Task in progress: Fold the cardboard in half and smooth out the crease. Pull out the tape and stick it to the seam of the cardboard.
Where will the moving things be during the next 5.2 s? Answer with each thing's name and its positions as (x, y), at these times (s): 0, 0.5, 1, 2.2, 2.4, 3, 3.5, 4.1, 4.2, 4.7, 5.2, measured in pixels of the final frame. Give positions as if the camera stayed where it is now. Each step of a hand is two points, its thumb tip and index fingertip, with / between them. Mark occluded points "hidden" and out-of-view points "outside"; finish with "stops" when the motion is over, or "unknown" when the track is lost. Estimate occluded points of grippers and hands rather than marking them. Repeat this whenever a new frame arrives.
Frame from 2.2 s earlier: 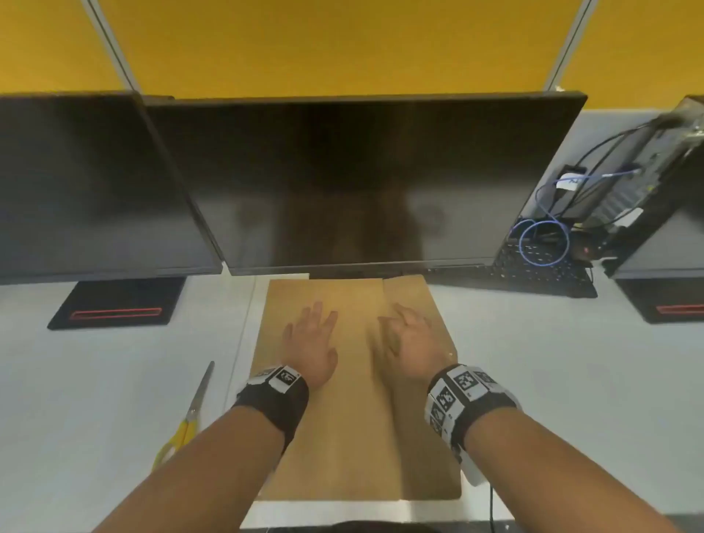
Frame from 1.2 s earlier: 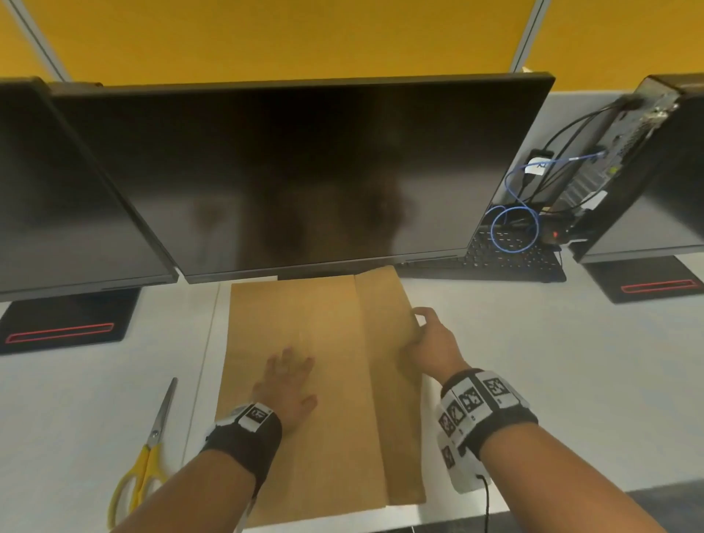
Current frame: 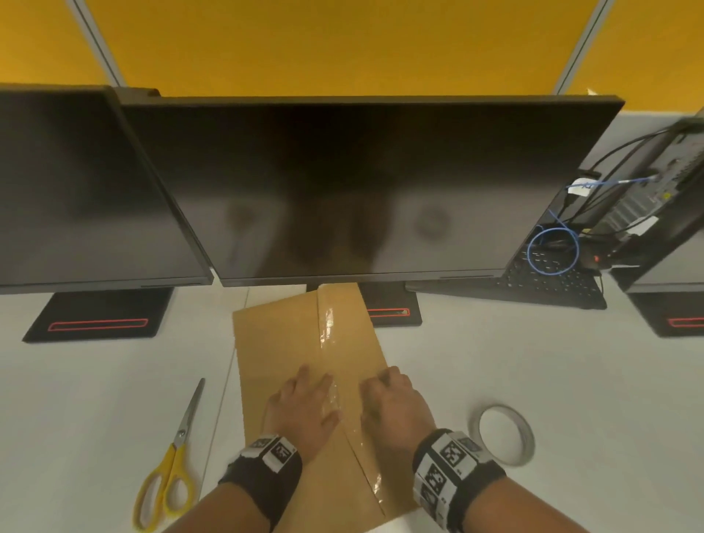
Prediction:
brown cardboard envelope: (327, 404) (338, 416) (340, 428) (342, 428) (344, 427) stops
roll of clear tape: (503, 434) (503, 434) (503, 434) (503, 434) (503, 434) (503, 440) (447, 390) (330, 361) (320, 360) (327, 355) (343, 350)
left hand: (341, 410)/(332, 369) (344, 441)/(325, 419) (349, 434)/(335, 396) (358, 412)/(344, 374) (357, 410)/(344, 371) (412, 413)/(401, 372) (470, 425)/(447, 358) (343, 389)/(337, 373) (333, 385)/(331, 368) (336, 348)/(331, 372) (354, 339)/(342, 348)
right hand: (366, 410)/(366, 390) (387, 404)/(368, 376) (364, 430)/(358, 392) (381, 424)/(362, 390) (408, 410)/(392, 378) (484, 410)/(477, 407) (438, 355)/(437, 357) (354, 346)/(347, 345) (344, 349)/(339, 345) (350, 343)/(348, 350) (377, 328)/(372, 337)

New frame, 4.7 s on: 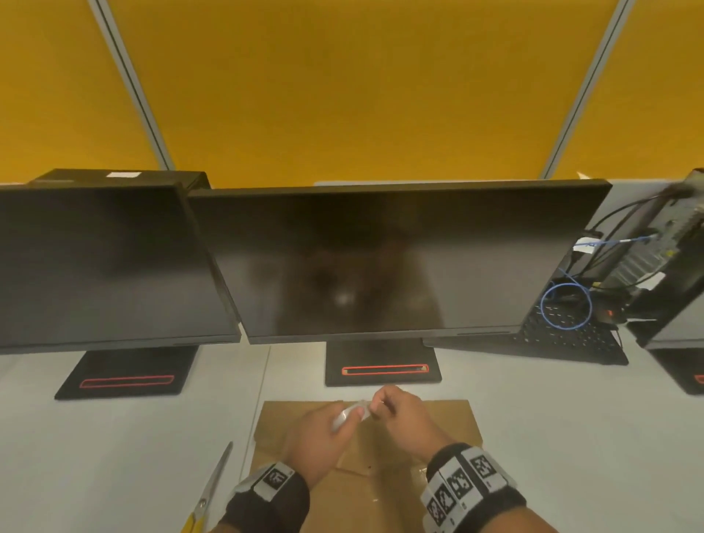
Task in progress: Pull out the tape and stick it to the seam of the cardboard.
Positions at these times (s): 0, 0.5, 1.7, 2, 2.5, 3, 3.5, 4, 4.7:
roll of clear tape: (352, 415) (367, 410) (373, 447) (365, 450) (372, 457) (387, 458) (368, 461) hidden hidden
left hand: (361, 409)/(357, 434) (378, 398)/(365, 407) (341, 415)/(341, 418) (330, 418)/(329, 432) (274, 415)/(270, 433) (263, 426)/(259, 441) (264, 433)/(261, 443) (264, 432)/(263, 441) (267, 437)/(264, 441)
right hand: (373, 402)/(372, 410) (401, 387)/(397, 396) (372, 445)/(371, 452) (367, 441)/(379, 456) (361, 432)/(386, 458) (368, 440)/(399, 454) (365, 460)/(369, 452) (361, 460)/(371, 448) (358, 466)/(370, 449)

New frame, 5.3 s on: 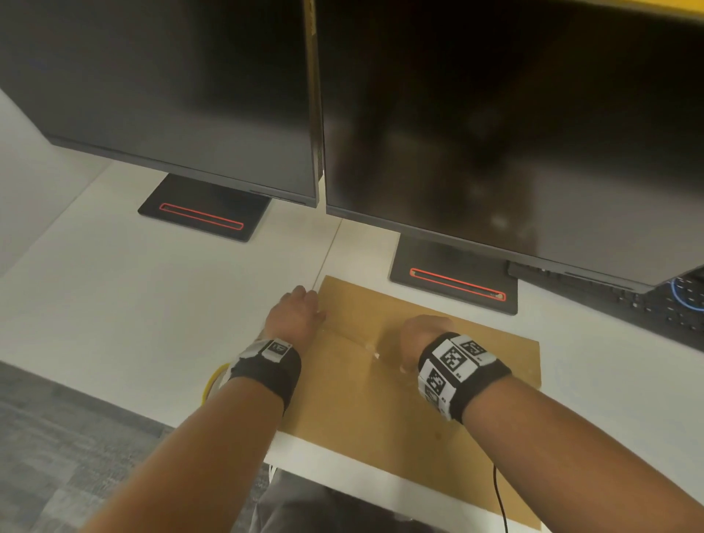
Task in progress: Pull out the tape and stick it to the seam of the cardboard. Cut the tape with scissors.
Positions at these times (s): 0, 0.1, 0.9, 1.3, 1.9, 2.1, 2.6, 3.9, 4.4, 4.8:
roll of clear tape: hidden hidden (434, 378) (441, 379) (452, 381) (448, 385) hidden hidden hidden hidden
yellow-handled scissors: (217, 379) (217, 379) (217, 379) (217, 379) (217, 379) (217, 379) (217, 379) (214, 391) (282, 300) (392, 386)
left hand: (325, 306)/(312, 306) (324, 307)/(314, 307) (378, 341)/(332, 308) (372, 337)/(336, 303) (405, 355)/(381, 328) (405, 356)/(381, 333) (415, 365)/(380, 328) (288, 314)/(273, 303) (301, 298)/(301, 289) (388, 302)/(397, 304)
right hand: (410, 356)/(417, 352) (411, 357)/(418, 352) (422, 362)/(425, 363) (417, 365)/(423, 360) (435, 369)/(444, 373) (421, 368)/(436, 375) (431, 367)/(438, 366) (422, 376)/(430, 365) (419, 378)/(430, 364) (429, 367)/(435, 363)

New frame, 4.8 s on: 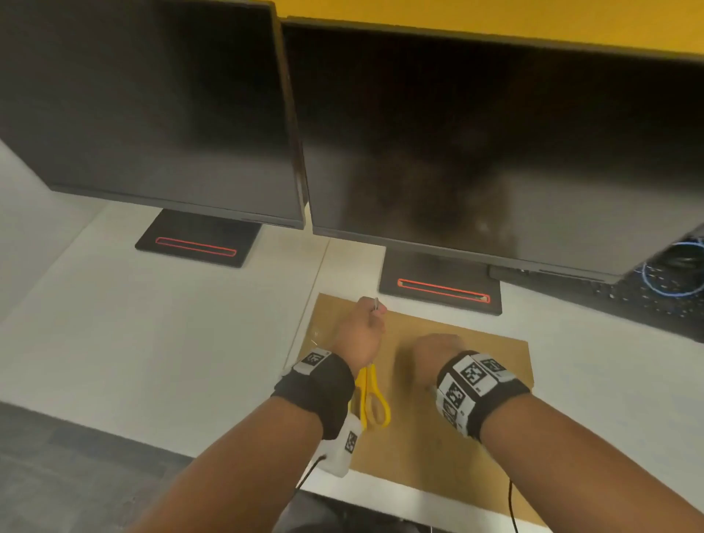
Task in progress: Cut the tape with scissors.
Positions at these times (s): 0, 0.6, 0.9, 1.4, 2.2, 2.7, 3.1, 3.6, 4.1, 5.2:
roll of clear tape: hidden (428, 360) (439, 357) (448, 356) (451, 357) (448, 354) (446, 355) (444, 356) (447, 357) (441, 355)
yellow-handled scissors: (368, 374) (412, 383) (418, 375) (472, 371) (524, 430) (512, 423) (525, 424) (509, 416) (506, 412) (503, 405)
left hand: (376, 312)/(385, 313) (404, 327)/(401, 330) (400, 316)/(404, 323) (424, 310)/(426, 317) (422, 344)/(420, 343) (421, 341)/(417, 343) stops
right hand: (421, 372)/(427, 367) (422, 369)/(414, 357) (428, 368)/(426, 354) (473, 389)/(450, 346) (535, 449)/(497, 415) (516, 438)/(484, 406) (528, 436)/(496, 405) (512, 430)/(480, 397) (511, 421)/(476, 392) (503, 414)/(471, 389)

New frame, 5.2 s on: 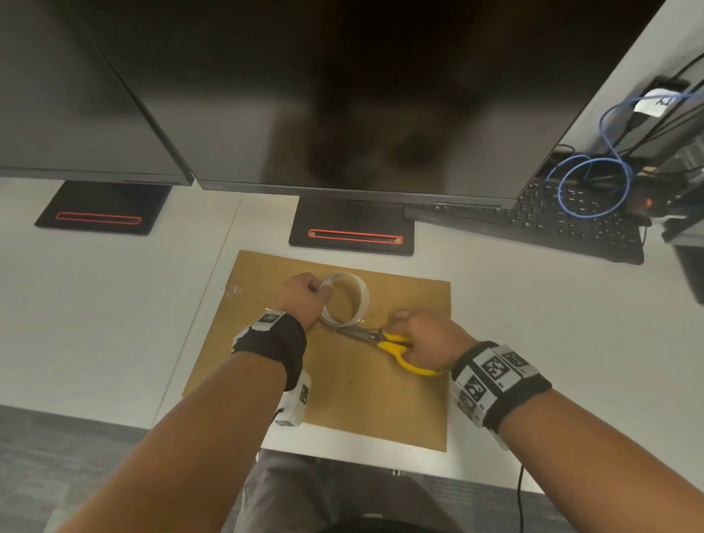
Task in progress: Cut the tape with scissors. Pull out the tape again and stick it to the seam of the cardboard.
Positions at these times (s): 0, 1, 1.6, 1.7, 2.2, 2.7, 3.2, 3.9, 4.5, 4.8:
roll of clear tape: (344, 300) (347, 300) (339, 268) (342, 270) (375, 286) (372, 285) (387, 284) (378, 284) (340, 295) (339, 290)
yellow-handled scissors: (383, 340) (379, 341) (431, 323) (442, 317) (480, 338) (454, 331) stops
left hand: (329, 283)/(322, 292) (330, 281)/(323, 291) (322, 270)/(317, 285) (324, 271)/(319, 286) (355, 282)/(344, 295) (352, 277)/(340, 288) (331, 311)/(335, 297) (349, 310)/(344, 301) (353, 292)/(343, 305) (352, 293)/(338, 306)
right hand: (405, 350)/(379, 330) (399, 347)/(376, 330) (440, 340)/(425, 314) (442, 342)/(434, 315) (483, 349)/(480, 336) (427, 308)/(429, 286) (403, 302)/(397, 301) (384, 297)/(384, 295) (351, 294)/(352, 262) (354, 280)/(351, 277)

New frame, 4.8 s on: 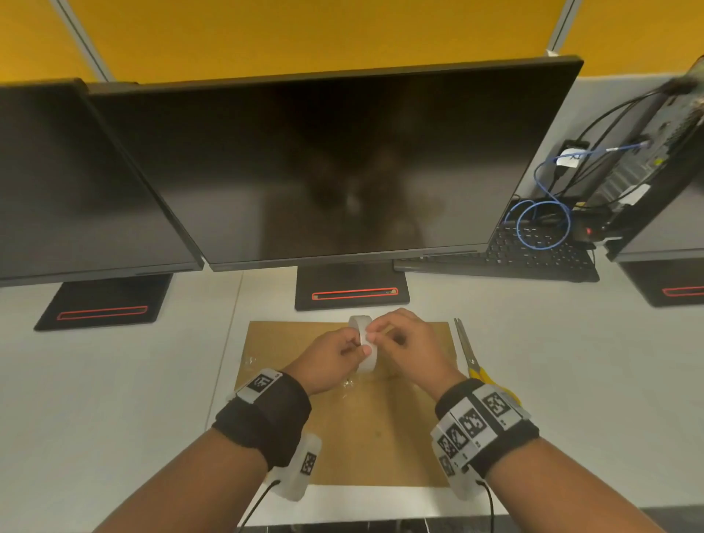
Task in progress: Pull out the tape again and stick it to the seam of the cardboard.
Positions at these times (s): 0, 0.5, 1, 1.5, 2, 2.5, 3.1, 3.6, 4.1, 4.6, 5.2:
roll of clear tape: (362, 344) (363, 333) (359, 355) (375, 337) (363, 327) (369, 336) (369, 362) hidden hidden hidden hidden
left hand: (370, 345)/(360, 359) (368, 345)/(365, 355) (371, 359)/(356, 373) (359, 324)/(357, 319) (377, 337)/(365, 334) (388, 329)/(369, 337) (399, 342)/(368, 354) (395, 356)/(383, 361) (392, 363)/(386, 368) (396, 363)/(391, 368) (415, 366)/(388, 369)
right hand: (370, 333)/(367, 330) (395, 317)/(387, 320) (397, 313)/(393, 328) (390, 328)/(387, 315) (393, 312)/(392, 298) (411, 325)/(407, 315) (456, 345)/(462, 334) (453, 358)/(455, 349) (461, 360)/(455, 354) (465, 355)/(453, 355) (418, 365)/(412, 372)

